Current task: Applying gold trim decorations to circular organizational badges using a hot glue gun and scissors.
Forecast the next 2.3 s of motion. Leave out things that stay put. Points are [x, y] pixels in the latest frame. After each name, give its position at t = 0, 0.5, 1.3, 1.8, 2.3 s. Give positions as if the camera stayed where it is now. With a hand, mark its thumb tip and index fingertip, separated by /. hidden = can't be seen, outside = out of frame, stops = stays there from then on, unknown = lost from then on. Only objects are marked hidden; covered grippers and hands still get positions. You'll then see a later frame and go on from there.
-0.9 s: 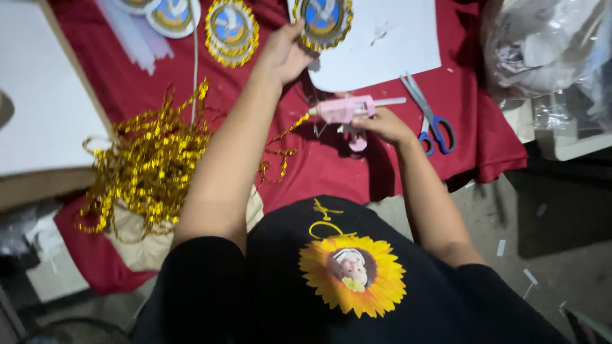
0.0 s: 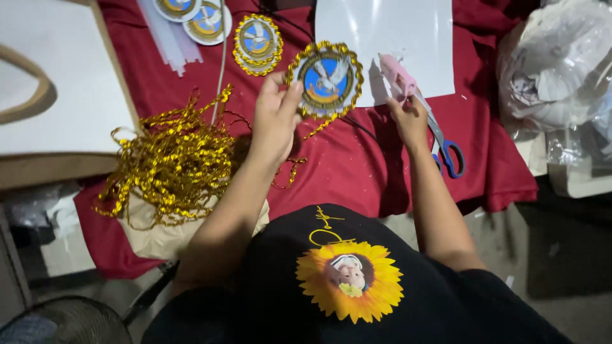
round eagle badge with gold trim: [324, 79] [316, 143] [316, 190] stops
pink hot glue gun: [399, 78] [378, 104] stops
left hand: [298, 83]/[297, 77] [281, 154]/[280, 140] [291, 195]/[286, 185] [293, 200]/[287, 188] [289, 192]/[287, 179]
right hand: [389, 99]/[393, 103] [387, 129]/[375, 135] [334, 172]/[329, 161] [334, 167]/[330, 165] [364, 129]/[352, 141]

